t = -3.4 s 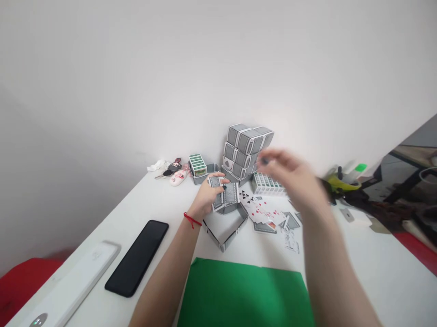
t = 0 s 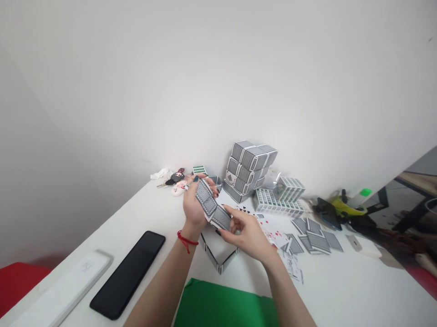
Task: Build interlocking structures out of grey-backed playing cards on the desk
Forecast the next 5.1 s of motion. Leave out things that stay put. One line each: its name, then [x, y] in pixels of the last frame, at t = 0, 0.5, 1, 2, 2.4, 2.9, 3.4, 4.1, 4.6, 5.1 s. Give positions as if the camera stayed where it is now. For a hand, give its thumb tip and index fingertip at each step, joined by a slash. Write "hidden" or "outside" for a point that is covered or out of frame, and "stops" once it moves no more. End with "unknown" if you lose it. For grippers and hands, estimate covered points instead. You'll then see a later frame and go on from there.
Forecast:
interlocked grey card panel: [206, 198] [208, 199] [212, 199] [220, 198] [227, 199] [217, 198] [221, 200] stops
folded grey card sleeve: [221, 218] [223, 217] [224, 213] [228, 209] hidden hidden hidden hidden hidden hidden
flat grey-backed playing card: hidden hidden hidden hidden hidden [266, 229] [270, 232] [278, 201] [254, 202] [252, 198]
left hand: [199, 180]/[204, 179] [197, 184]/[204, 183] [201, 183]/[209, 183] [209, 184]/[216, 177] [233, 202]/[232, 194] [222, 196]/[220, 188] [225, 199]/[224, 193] [226, 196]/[226, 188] stops
right hand: [221, 233]/[221, 208] [223, 232]/[221, 210] [223, 227]/[225, 206] [223, 219]/[231, 201] [240, 207]/[242, 209] [272, 219]/[272, 217] [274, 227]/[277, 230] [281, 203]/[275, 201] [267, 200]/[270, 201] [264, 198]/[270, 205]

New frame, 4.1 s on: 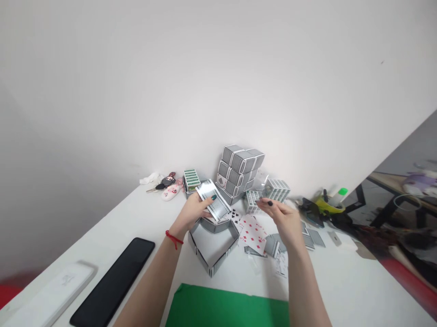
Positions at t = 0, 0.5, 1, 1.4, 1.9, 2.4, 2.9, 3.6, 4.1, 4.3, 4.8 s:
flat grey-backed playing card: [265, 202] [243, 203] [241, 199] [238, 201] [232, 207] [230, 210] [225, 209] [226, 210] [227, 210] stops
folded grey card sleeve: hidden hidden hidden hidden [282, 242] [282, 242] [275, 244] [265, 209] [247, 211] [245, 213] [244, 214]
left hand: [217, 198]/[217, 191] [217, 196]/[215, 187] [217, 197]/[216, 188] [215, 195]/[212, 186] [219, 195]/[218, 187] [225, 198]/[227, 195] [221, 198]/[222, 192] [216, 192]/[220, 194] [216, 193]/[217, 197] [217, 192]/[217, 197] [219, 193]/[223, 195]
right hand: [268, 203]/[263, 202] [255, 201]/[258, 202] [252, 199]/[258, 205] [246, 201]/[255, 208] [234, 208]/[236, 211] [228, 211]/[228, 218] [280, 243]/[286, 239] [265, 217]/[269, 206] [246, 218]/[247, 206] [247, 217]/[245, 203] [244, 221]/[243, 199]

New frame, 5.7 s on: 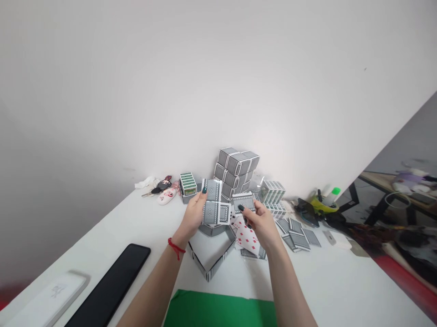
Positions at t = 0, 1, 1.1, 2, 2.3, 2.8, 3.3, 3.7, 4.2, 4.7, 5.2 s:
folded grey card sleeve: [244, 203] [239, 212] [237, 212] [235, 213] [230, 213] [227, 212] [228, 211] [229, 208] [235, 205] stops
left hand: [208, 191]/[213, 194] [204, 190]/[209, 192] [206, 191]/[210, 194] [203, 189]/[210, 190] [204, 190]/[211, 191] [202, 189]/[212, 193] [206, 192]/[214, 191] [219, 202]/[215, 194] [229, 208]/[224, 197] [230, 210]/[227, 202] [229, 209]/[227, 201]
right hand: [243, 208]/[244, 208] [246, 210]/[243, 211] [244, 209]/[241, 210] [245, 208]/[238, 211] [238, 212]/[234, 210] [234, 211]/[231, 210] [241, 205]/[235, 210] [230, 215]/[230, 218] [233, 209]/[235, 206] [229, 214]/[235, 208] [231, 214]/[239, 203]

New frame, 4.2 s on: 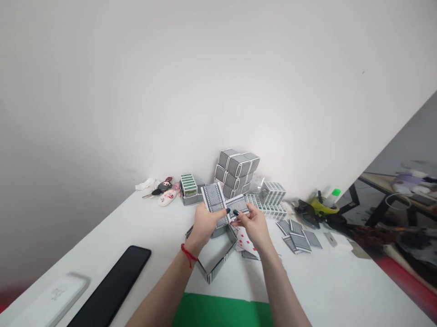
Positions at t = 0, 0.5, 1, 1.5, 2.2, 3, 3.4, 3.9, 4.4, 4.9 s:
interlocked grey card panel: [216, 203] [216, 207] [216, 206] [214, 206] [207, 205] [207, 205] [208, 207] [215, 212] stops
folded grey card sleeve: [237, 206] [236, 207] [238, 207] [235, 208] [228, 210] [225, 215] [226, 220] [231, 229] stops
red-pip grey-backed playing card: hidden hidden hidden hidden [247, 236] [252, 232] [256, 212] [251, 206] [242, 205] [238, 207]
left hand: [230, 209]/[225, 199] [231, 211]/[228, 204] [231, 210]/[228, 203] [229, 209]/[226, 199] [220, 206]/[217, 198] [219, 210]/[217, 201] [221, 214]/[218, 205] [226, 222]/[226, 211] stops
right hand: [234, 210]/[237, 208] [230, 215]/[236, 209] [232, 215]/[240, 204] [228, 215]/[233, 208] [251, 245]/[254, 228] [258, 233]/[260, 236] [261, 217]/[261, 220] [263, 205]/[256, 204] [250, 203]/[249, 201] [245, 204]/[244, 204]

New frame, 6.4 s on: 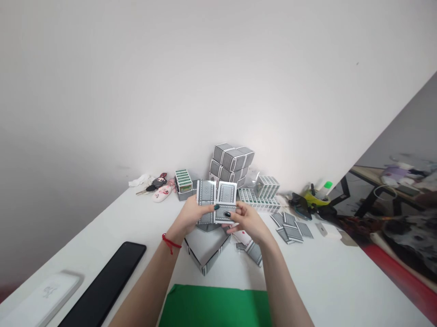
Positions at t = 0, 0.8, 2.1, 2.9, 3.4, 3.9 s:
interlocked grey card panel: [210, 203] [211, 201] [211, 217] [218, 220] [218, 221] [217, 215]
folded grey card sleeve: [225, 213] [226, 209] [227, 201] [229, 203] [228, 204] [226, 200]
red-pip grey-backed playing card: [227, 194] [225, 191] [208, 198] [212, 203] [213, 205] [211, 201]
left hand: [218, 208]/[217, 199] [215, 197]/[217, 193] [208, 191]/[211, 187] [218, 204]/[221, 201] [220, 210]/[221, 207] [217, 203]/[219, 200]
right hand: [228, 211]/[229, 211] [228, 206]/[231, 209] [229, 202]/[227, 196] [231, 203]/[228, 199] [232, 201]/[228, 201] [235, 198]/[228, 202]

